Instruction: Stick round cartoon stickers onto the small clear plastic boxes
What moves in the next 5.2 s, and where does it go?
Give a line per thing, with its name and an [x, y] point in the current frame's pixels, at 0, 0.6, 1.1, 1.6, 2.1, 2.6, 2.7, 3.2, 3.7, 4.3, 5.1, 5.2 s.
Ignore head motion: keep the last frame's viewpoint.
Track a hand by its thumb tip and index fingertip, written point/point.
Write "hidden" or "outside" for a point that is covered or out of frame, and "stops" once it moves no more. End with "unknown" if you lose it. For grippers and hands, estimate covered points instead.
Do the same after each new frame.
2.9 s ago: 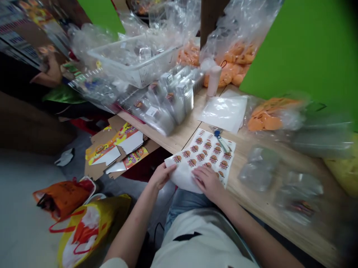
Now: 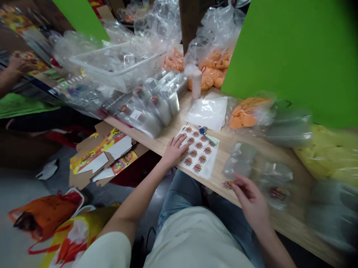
round cartoon sticker: [228, 185] [237, 168] [239, 170] [239, 170] [238, 170] [242, 167] [245, 167] [278, 193] stops
small clear plastic box: [240, 162] [240, 162] [242, 162] [241, 162] [242, 163] [245, 162] [244, 160] [278, 185] stops
round cartoon sticker: hidden hidden hidden hidden hidden hidden hidden hidden [189, 174] [185, 171] [197, 157] [198, 156]
left hand: [187, 154]/[190, 147] [202, 178]/[205, 171] [237, 182]/[241, 154] [235, 179]/[241, 157] [237, 180]/[242, 158] [239, 167]/[240, 155] [231, 159]/[229, 153] [242, 180]/[241, 171] [180, 175]/[179, 178] [186, 172]/[186, 175] [183, 174]/[182, 177] [184, 176]/[182, 181]
right hand: [235, 187]/[234, 177] [237, 167]/[238, 160] [245, 166]/[246, 155] [244, 167]/[245, 155] [245, 166]/[244, 155] [243, 175]/[251, 156] [243, 175]/[253, 156] [284, 206]/[282, 186] [194, 178]/[188, 170] [188, 174]/[184, 173] [199, 158]/[196, 159] [205, 159]/[202, 157]

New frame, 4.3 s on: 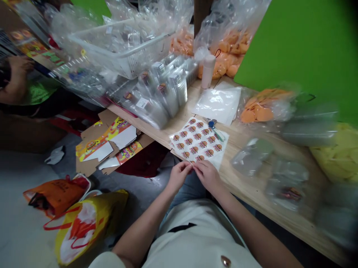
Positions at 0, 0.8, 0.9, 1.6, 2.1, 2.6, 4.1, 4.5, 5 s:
round cartoon sticker: [192, 164] [205, 151] [207, 149] [270, 170] [237, 168] [239, 170] [292, 193] stops
small clear plastic box: [252, 157] [252, 157] [252, 157] [255, 156] [241, 161] [242, 161] [289, 184] stops
round cartoon sticker: hidden hidden hidden hidden hidden hidden [194, 164] [192, 155] [216, 162]
left hand: [193, 165]/[193, 168] [190, 167]/[189, 170] [192, 169]/[189, 174] [249, 176]/[262, 158] [236, 181]/[240, 154] [239, 169]/[242, 162] [190, 168]/[188, 166] [188, 167]/[189, 163] [220, 168]/[214, 161]
right hand: [196, 167]/[191, 166] [208, 152]/[204, 153] [214, 153]/[210, 151] [280, 172]/[286, 165] [248, 168]/[253, 161] [248, 171]/[254, 163] [193, 168]/[188, 163] [194, 152]/[192, 154] [225, 178]/[231, 161]

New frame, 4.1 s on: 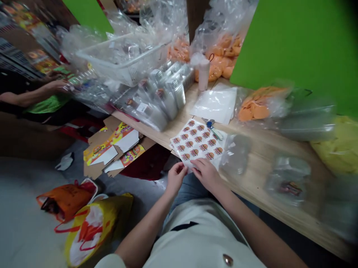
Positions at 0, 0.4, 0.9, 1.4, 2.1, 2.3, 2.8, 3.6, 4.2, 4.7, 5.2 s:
round cartoon sticker: [193, 163] [191, 155] [212, 159] [233, 162] [234, 162] [233, 160] [245, 166] [291, 187] stops
small clear plastic box: [236, 155] [236, 155] [236, 155] [237, 154] [238, 154] [237, 153] [245, 156] [287, 176] stops
round cartoon sticker: hidden hidden hidden hidden hidden hidden hidden hidden [183, 154] [208, 152] [241, 158]
left hand: [189, 168]/[188, 165] [188, 166]/[189, 162] [216, 165]/[211, 159] [232, 170]/[235, 148] [233, 161]/[235, 150] [233, 161]/[235, 150] [245, 169]/[242, 165] [184, 162]/[182, 164] [186, 165]/[187, 159] [202, 155]/[200, 150] [235, 167]/[238, 148]
right hand: [192, 167]/[187, 162] [192, 151]/[191, 154] [222, 175]/[227, 158] [243, 158]/[246, 150] [241, 159]/[245, 149] [247, 160]/[259, 147] [243, 178]/[264, 156] [195, 168]/[190, 157] [186, 156]/[182, 155] [217, 160]/[213, 153] [249, 155]/[254, 148]

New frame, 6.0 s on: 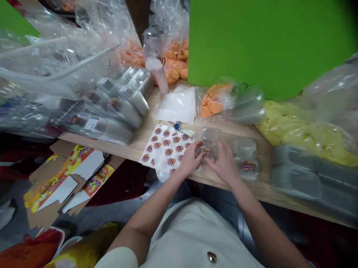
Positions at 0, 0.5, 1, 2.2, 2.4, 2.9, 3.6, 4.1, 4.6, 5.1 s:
white sheet of cartoon stickers: [170, 153] [170, 153] [170, 153] [173, 156] [173, 159] [172, 160] [164, 152] stops
round cartoon sticker: [206, 153] [218, 161] [236, 169] [250, 166] stops
small clear plastic box: [209, 146] [214, 150] [233, 159] [247, 158] stops
round cartoon sticker: hidden hidden hidden [149, 157] [148, 163] [152, 167] [184, 142] [212, 150] [208, 149] [207, 150]
left hand: [204, 153]/[203, 142] [216, 162]/[214, 162] [231, 171]/[221, 174] [148, 164]/[148, 165] [152, 169]/[146, 168] [156, 172]/[157, 172] [169, 150]/[171, 151] [205, 161]/[204, 141] [205, 159]/[206, 138] [206, 152]/[207, 138]
right hand: [209, 156]/[215, 139] [218, 173]/[226, 150] [237, 184]/[247, 159] [160, 173]/[158, 159] [167, 175]/[161, 162] [158, 169]/[154, 164] [189, 148]/[187, 144] [215, 148]/[220, 141] [210, 145]/[214, 138] [211, 147]/[213, 136]

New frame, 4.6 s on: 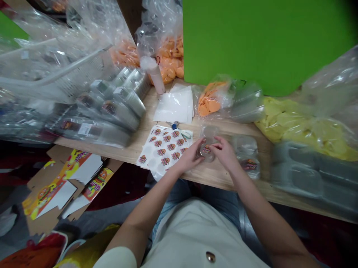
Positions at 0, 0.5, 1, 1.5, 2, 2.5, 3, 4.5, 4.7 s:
round cartoon sticker: [206, 150] [205, 150] [211, 147] [249, 165] stops
small clear plastic box: [209, 143] [209, 143] [211, 140] [244, 155] stops
round cartoon sticker: hidden hidden hidden hidden [167, 176] [174, 166] [183, 163] [202, 161] [202, 161]
small clear plastic box: hidden hidden hidden [210, 140] [210, 140] [210, 140] [210, 140] [205, 153] [204, 153]
left hand: [204, 159]/[204, 138] [205, 152]/[206, 138] [199, 145]/[198, 140] [182, 158]/[180, 153] [163, 182]/[165, 179] [165, 171]/[167, 172] [184, 162]/[181, 157] [202, 171]/[201, 147] [202, 171]/[201, 147]
right hand: [209, 146]/[213, 137] [209, 147]/[212, 135] [210, 156]/[216, 136] [255, 173]/[250, 158] [174, 176]/[169, 170] [173, 164]/[173, 167] [190, 171]/[191, 158] [204, 156]/[204, 142] [204, 156]/[204, 143]

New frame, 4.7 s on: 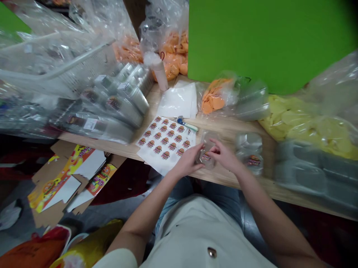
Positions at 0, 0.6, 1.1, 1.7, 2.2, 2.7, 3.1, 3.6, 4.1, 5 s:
white sheet of cartoon stickers: [165, 145] [165, 145] [165, 145] [165, 145] [165, 145] [165, 145] [165, 145] [151, 156] [154, 151] [161, 143]
round cartoon sticker: [205, 158] [207, 153] [214, 151] [206, 158] [209, 154] [245, 164] [249, 163] [254, 162] stops
small clear plastic box: [208, 150] [209, 150] [211, 149] [210, 150] [211, 147] [245, 155] [249, 152] stops
round cartoon sticker: hidden hidden hidden hidden hidden hidden hidden [163, 168] [168, 151] [212, 162]
left hand: [206, 168]/[205, 144] [206, 164]/[206, 147] [209, 167]/[209, 149] [208, 163]/[209, 149] [206, 157]/[208, 146] [226, 165]/[223, 160] [155, 173]/[152, 173] [159, 173]/[161, 167] [158, 166]/[158, 160] [207, 163]/[205, 154]
right hand: [208, 153]/[207, 140] [209, 153]/[206, 140] [217, 152]/[218, 139] [210, 154]/[209, 141] [208, 160]/[214, 141] [244, 174]/[245, 154] [234, 160]/[234, 144] [165, 174]/[161, 168] [171, 150]/[171, 152] [218, 163]/[220, 155]

